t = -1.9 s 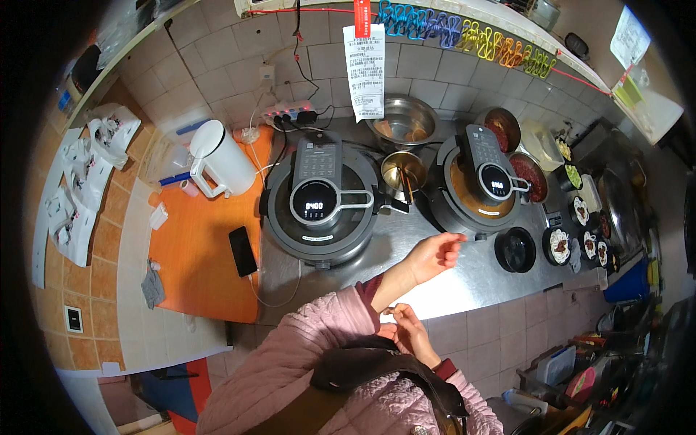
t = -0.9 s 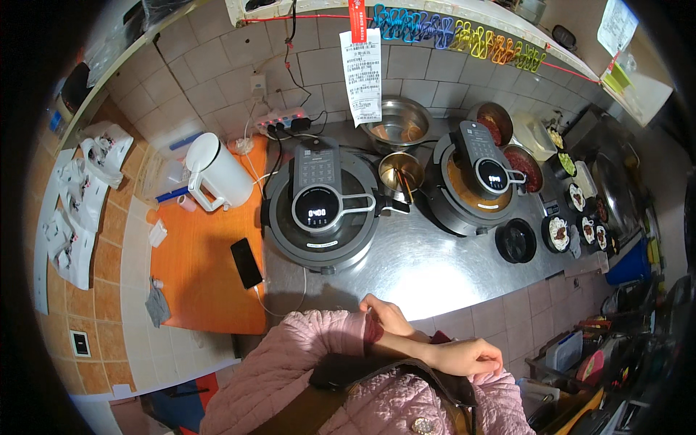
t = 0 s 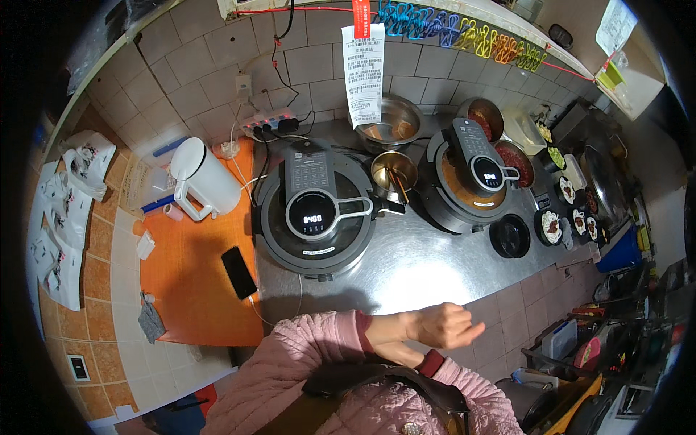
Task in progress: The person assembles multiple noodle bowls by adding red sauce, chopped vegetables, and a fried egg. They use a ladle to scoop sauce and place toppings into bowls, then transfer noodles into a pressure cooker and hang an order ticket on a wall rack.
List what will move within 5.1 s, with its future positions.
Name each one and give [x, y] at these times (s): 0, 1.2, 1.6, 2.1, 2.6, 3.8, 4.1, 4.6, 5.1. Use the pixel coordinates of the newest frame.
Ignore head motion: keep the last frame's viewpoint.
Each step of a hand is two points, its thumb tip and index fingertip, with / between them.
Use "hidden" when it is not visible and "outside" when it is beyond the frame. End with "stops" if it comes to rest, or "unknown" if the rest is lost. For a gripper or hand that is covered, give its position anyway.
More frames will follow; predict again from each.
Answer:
black bowl of plain noodles: hidden hidden hidden hidden hidden [639, 392] [639, 392] [649, 374] [640, 376]
left hand: [469, 337]/[482, 327] [514, 362]/[527, 351] [505, 383]/[524, 368] [479, 394]/[486, 387] [518, 376]/[530, 377] [644, 383]/[640, 386] [643, 386]/[640, 390] [651, 362]/[649, 364] [644, 361]/[642, 364]
right hand: [365, 343]/[357, 332] [497, 283]/[497, 280] [444, 319]/[444, 314] [451, 359]/[449, 353] [516, 368]/[516, 362] [623, 412]/[620, 411] [623, 410]/[623, 407] [626, 412]/[624, 411] [621, 424]/[620, 422]

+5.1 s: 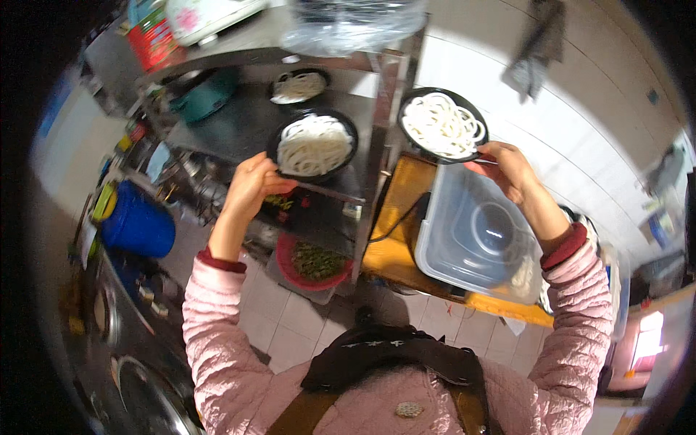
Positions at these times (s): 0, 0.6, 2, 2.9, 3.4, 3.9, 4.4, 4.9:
black bowl of plain noodles: [313, 145] [289, 146] outside outside outside outside outside outside
left hand: [271, 164]/[281, 161] [251, 174]/[259, 167] outside outside outside unknown
right hand: [481, 147]/[472, 149] [466, 148]/[457, 149] [365, 434]/[336, 414] outside outside outside outside outside

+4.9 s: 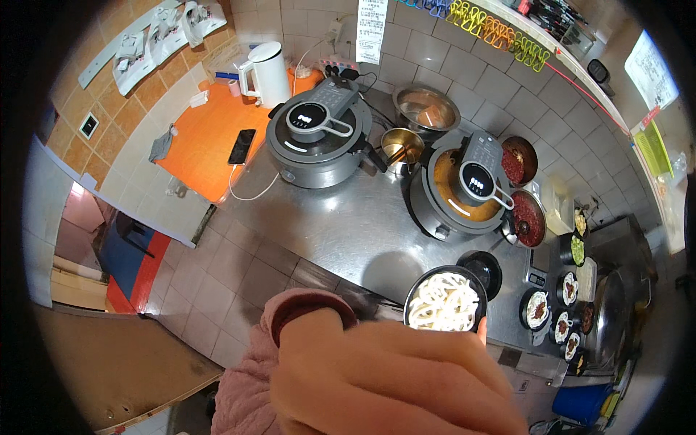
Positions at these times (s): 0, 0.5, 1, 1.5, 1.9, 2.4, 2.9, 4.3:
black bowl of plain noodles: [445, 303] [449, 302] [441, 311] [437, 312] [438, 314] [440, 314] [460, 311] [534, 292]
right hand: [486, 319]/[461, 306] [485, 320]/[461, 308] [482, 321]/[455, 308] [476, 321]/[450, 309] [479, 325]/[453, 310] [480, 326]/[455, 311] [495, 328]/[475, 308] [558, 309]/[542, 293]

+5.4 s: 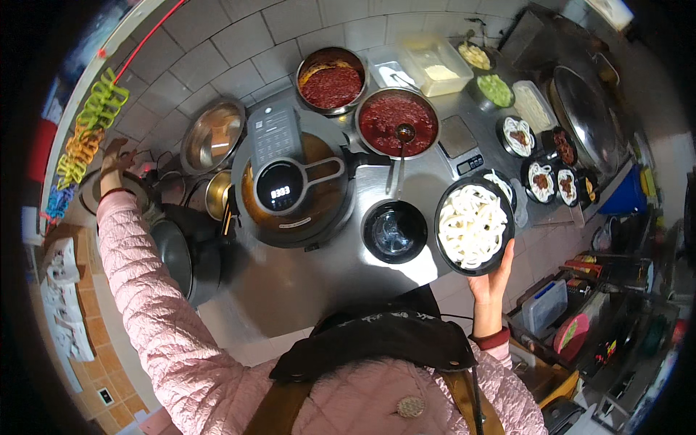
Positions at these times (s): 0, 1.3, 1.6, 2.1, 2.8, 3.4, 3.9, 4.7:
black bowl of plain noodles: [474, 226] [484, 153] [484, 154] [487, 155] [489, 154] [486, 154] [485, 154] hidden
metal sauce ladle: [402, 149] [400, 143] [401, 141] [400, 137] [406, 136] [404, 133] [413, 138] [411, 140]
left hand: [130, 154]/[124, 141] [397, 167]/[393, 173] [396, 165]/[398, 171] [393, 167]/[386, 171] [405, 155]/[408, 160] [397, 161]/[389, 160] [406, 161]/[412, 164] [403, 163]/[406, 169]
right hand: [513, 239]/[489, 220] [514, 153]/[494, 151] stops

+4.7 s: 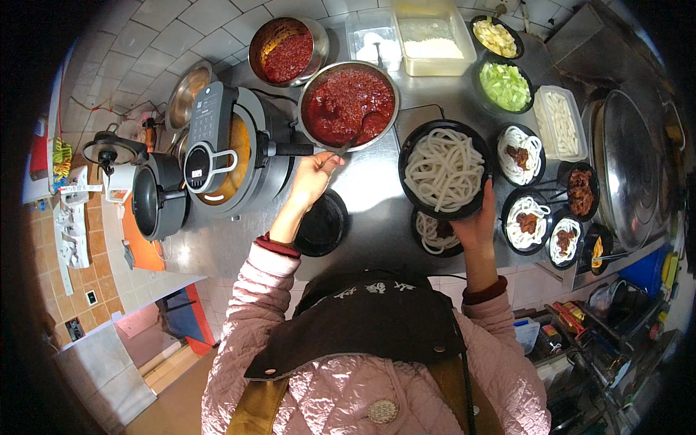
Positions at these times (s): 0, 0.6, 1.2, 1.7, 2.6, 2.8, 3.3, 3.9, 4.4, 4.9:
black bowl of plain noodles: hidden hidden [440, 166] [435, 161] [210, 186] [181, 232] [162, 256] [151, 241] [148, 233] [149, 229]
metal sauce ladle: [361, 130] [360, 129] [363, 123] [358, 123] [150, 243] [141, 279] [137, 290] [128, 264] [122, 254] [121, 250]
left hand: [337, 157]/[342, 164] [326, 153]/[336, 156] [341, 147]/[348, 153] [323, 149]/[334, 150] [141, 271]/[151, 272] [137, 303]/[146, 303] [136, 311]/[142, 312] [127, 288]/[132, 289] [117, 271]/[123, 273] [114, 263]/[120, 265]

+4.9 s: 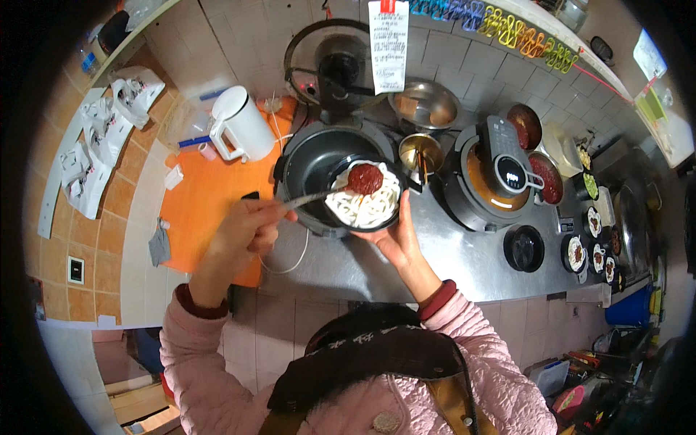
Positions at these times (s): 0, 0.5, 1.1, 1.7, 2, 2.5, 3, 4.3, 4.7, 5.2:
black bowl of plain noodles: [364, 195] [409, 219] [424, 220] [425, 224] [416, 225] [413, 234] [494, 246] [603, 232] [597, 205] [580, 198]
metal sauce ladle: [341, 189] [328, 179] [326, 196] [317, 189] [309, 179] [317, 181] [495, 242] [542, 208] stops
left hand: [280, 207]/[289, 221] [308, 227]/[307, 221] [313, 243]/[313, 235] [300, 229]/[307, 230] [277, 215]/[287, 216] [283, 209]/[293, 212] [459, 269]/[458, 276] [560, 187]/[555, 178] [542, 159]/[543, 156] [565, 147]/[561, 145]
right hand: [408, 192]/[374, 184] [454, 221]/[419, 212] [471, 227]/[435, 216] [473, 232]/[437, 219] [461, 233]/[427, 221] [455, 243]/[422, 230] [527, 258]/[501, 240] [621, 245]/[607, 233] [613, 215]/[598, 206] [595, 208]/[582, 202]

